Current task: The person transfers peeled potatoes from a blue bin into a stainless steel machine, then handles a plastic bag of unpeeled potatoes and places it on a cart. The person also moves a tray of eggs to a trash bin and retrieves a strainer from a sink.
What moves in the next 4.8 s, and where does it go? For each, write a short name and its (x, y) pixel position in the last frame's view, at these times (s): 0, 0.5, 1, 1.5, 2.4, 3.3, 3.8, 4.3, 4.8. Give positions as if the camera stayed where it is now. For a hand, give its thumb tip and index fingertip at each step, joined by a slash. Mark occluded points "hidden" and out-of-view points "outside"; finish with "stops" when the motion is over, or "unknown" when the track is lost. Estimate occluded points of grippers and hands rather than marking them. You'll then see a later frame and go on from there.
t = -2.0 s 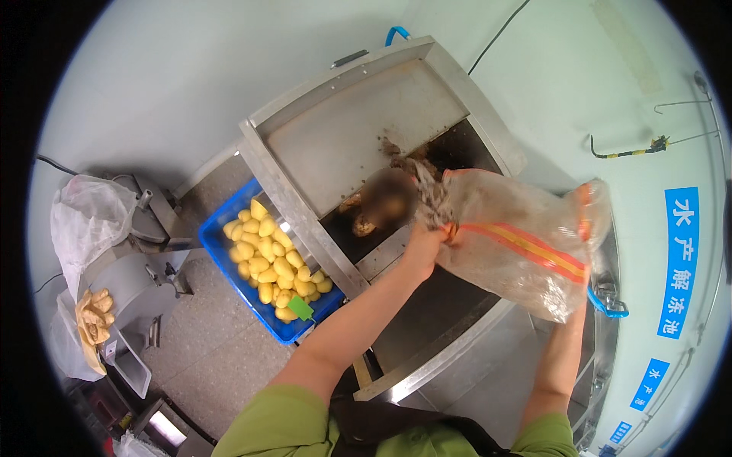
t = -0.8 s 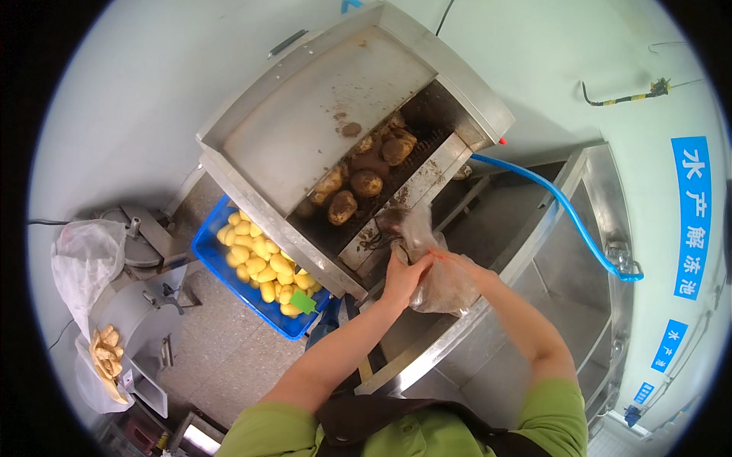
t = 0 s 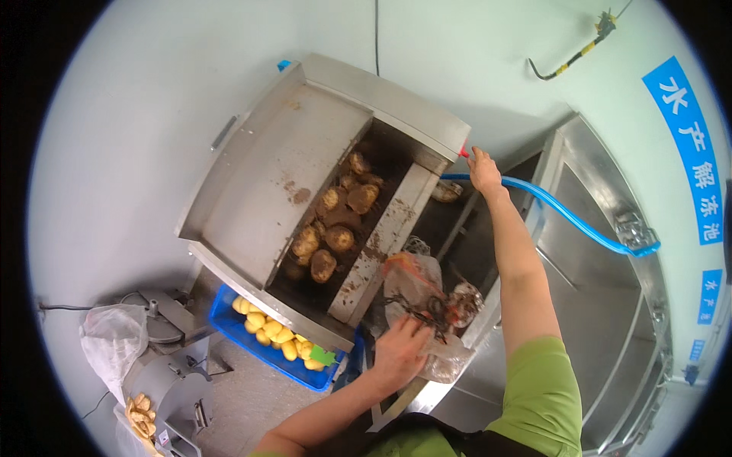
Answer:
crumpled clear plastic sack with orange stripe: (430, 311) (425, 312) (442, 313) (532, 432) outside outside outside outside outside
left hand: (423, 351)/(428, 329) (423, 348)/(427, 325) (434, 350)/(441, 324) (511, 440)/(527, 440) outside outside outside outside outside
right hand: (470, 158)/(473, 150) (461, 152)/(461, 148) (524, 214)/(523, 203) (551, 365)/(551, 356) outside outside outside outside outside

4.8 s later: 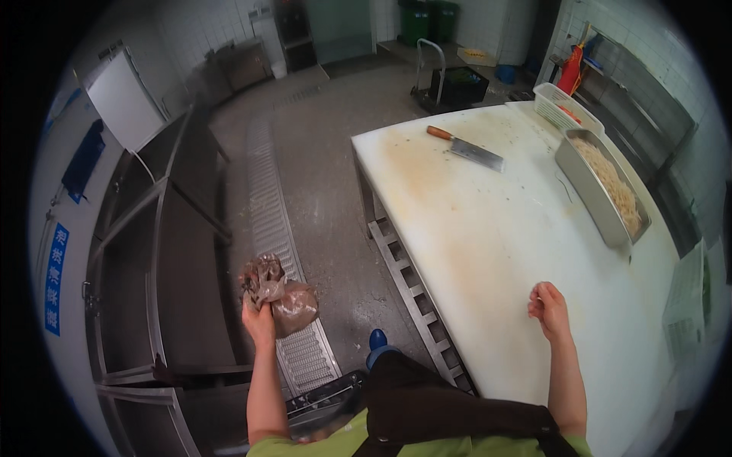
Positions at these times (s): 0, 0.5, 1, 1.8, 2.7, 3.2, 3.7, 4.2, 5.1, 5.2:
crumpled clear plastic sack with orange stripe: (279, 295) (289, 187) (234, 150) (319, 41) (377, 9) (393, 0) outside outside hidden hidden
left hand: (265, 294)/(256, 283) (274, 185)/(269, 180) (221, 148)/(217, 146) (312, 39)/(311, 37) (374, 7)/(374, 6) (390, 0)/outside outside outside (434, 35)/(433, 36) (437, 38)/(435, 39)
right hand: (542, 283)/(536, 293) (525, 176)/(516, 178) (410, 60)/(387, 62) (405, 44)/(398, 48) (421, 27)/(419, 28) (427, 35)/(426, 36) (448, 45)/(447, 44) (435, 33)/(435, 35) (377, 35)/(377, 36) (382, 37)/(382, 38)

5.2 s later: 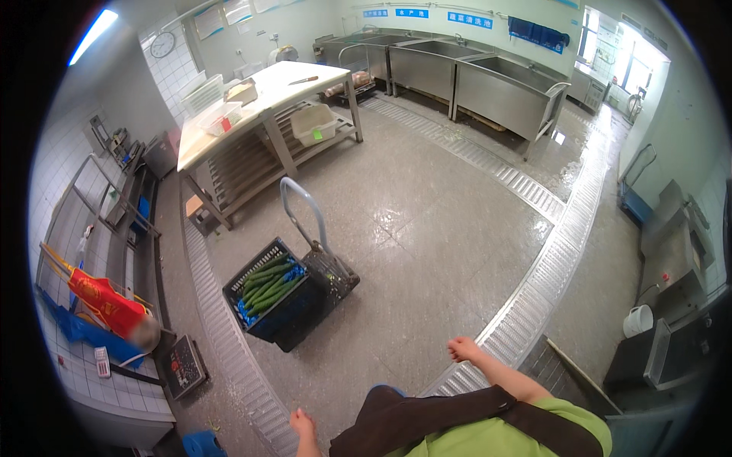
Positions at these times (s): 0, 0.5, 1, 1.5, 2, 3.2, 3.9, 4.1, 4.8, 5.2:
left hand: (298, 408)/(302, 411) (335, 200)/(338, 205) (355, 153)/(358, 157) (403, 92)/(404, 94) (441, 73)/(443, 75) (488, 84)/(488, 89) (490, 91)/(489, 96) (499, 84)/(498, 88) (423, 74)/(417, 74) (390, 71)/(384, 71)
right hand: (448, 343)/(449, 349) (486, 273)/(486, 277) (482, 189)/(485, 196) (476, 129)/(476, 133) (499, 94)/(498, 97) (519, 121)/(517, 125) (502, 100)/(499, 101) (500, 80)/(499, 81) (480, 63)/(481, 62) (446, 54)/(447, 52)

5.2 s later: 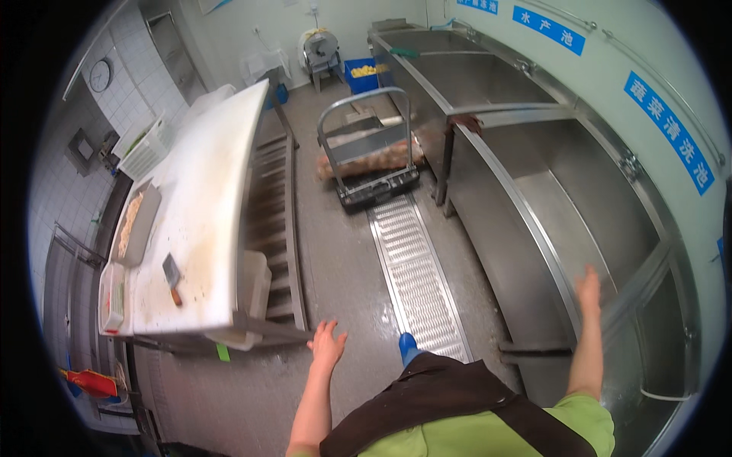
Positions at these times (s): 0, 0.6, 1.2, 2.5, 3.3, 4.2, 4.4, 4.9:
left hand: (345, 336)/(335, 323) (270, 242)/(265, 236) (281, 146)/(279, 143) (299, 103)/(302, 103) (375, 78)/(382, 74) (406, 76)/(417, 70) stops
right hand: (577, 277)/(586, 265) (378, 137)/(381, 132) (390, 94)/(402, 102) (393, 106)/(403, 105) (392, 93)/(394, 96) (408, 138)/(414, 145) (412, 139)/(418, 148) (414, 149)/(414, 153)

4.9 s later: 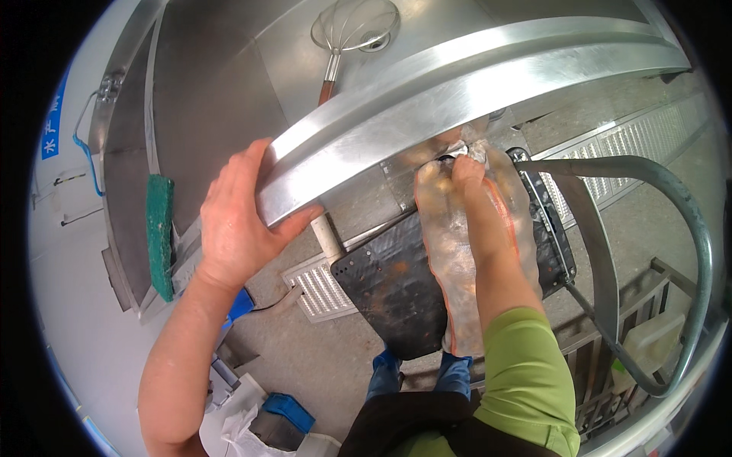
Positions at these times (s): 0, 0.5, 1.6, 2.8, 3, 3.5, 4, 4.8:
full orange-striped sack of potatoes: (469, 249) (474, 250) (469, 277) (437, 333) (438, 329) (437, 333) (431, 362) (385, 376)
left hand: (309, 209)/(274, 142) (300, 211)/(272, 146) (305, 185)/(257, 131) (346, 340)/(343, 334) (359, 344)/(356, 335) (357, 360)/(357, 353) (358, 423)/(357, 419) (335, 437)/(330, 429)
right hand: (456, 165)/(462, 163) (436, 167)/(451, 171) (445, 268)/(455, 267) (351, 379)/(356, 378) (351, 378)/(355, 377) (353, 391)/(360, 391) (377, 445)/(380, 443) (350, 449)/(354, 454)

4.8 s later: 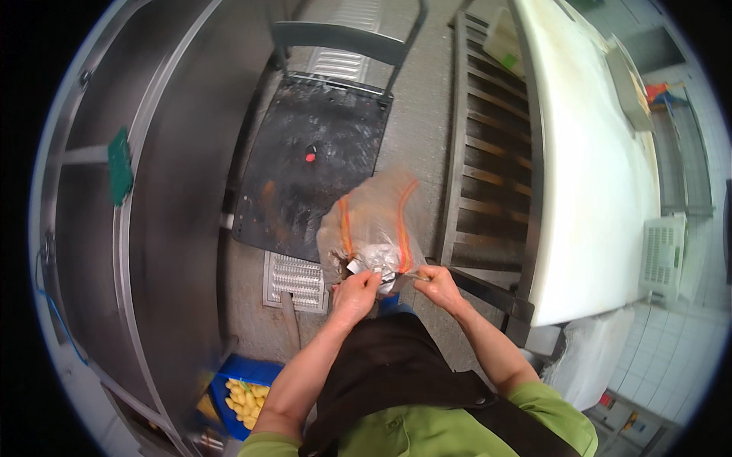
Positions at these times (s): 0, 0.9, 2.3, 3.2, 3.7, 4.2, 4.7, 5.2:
full orange-striped sack of potatoes: (372, 231) (365, 308) (360, 377) (393, 352) (407, 367) (394, 375) (378, 369) (351, 376)
left hand: (376, 276)/(370, 285) (382, 361)/(387, 362) (363, 414)/(354, 413) (428, 399)/(422, 401) (411, 411)/(399, 419) (419, 413)/(409, 416) (421, 396)/(406, 395) (388, 397)/(383, 399)
right hand: (416, 283)/(428, 283) (408, 351)/(404, 348) (434, 367)/(441, 362) (465, 341)/(476, 338) (444, 366)/(449, 352) (428, 356)/(430, 352) (415, 338)/(411, 337) (387, 353)/(383, 358)

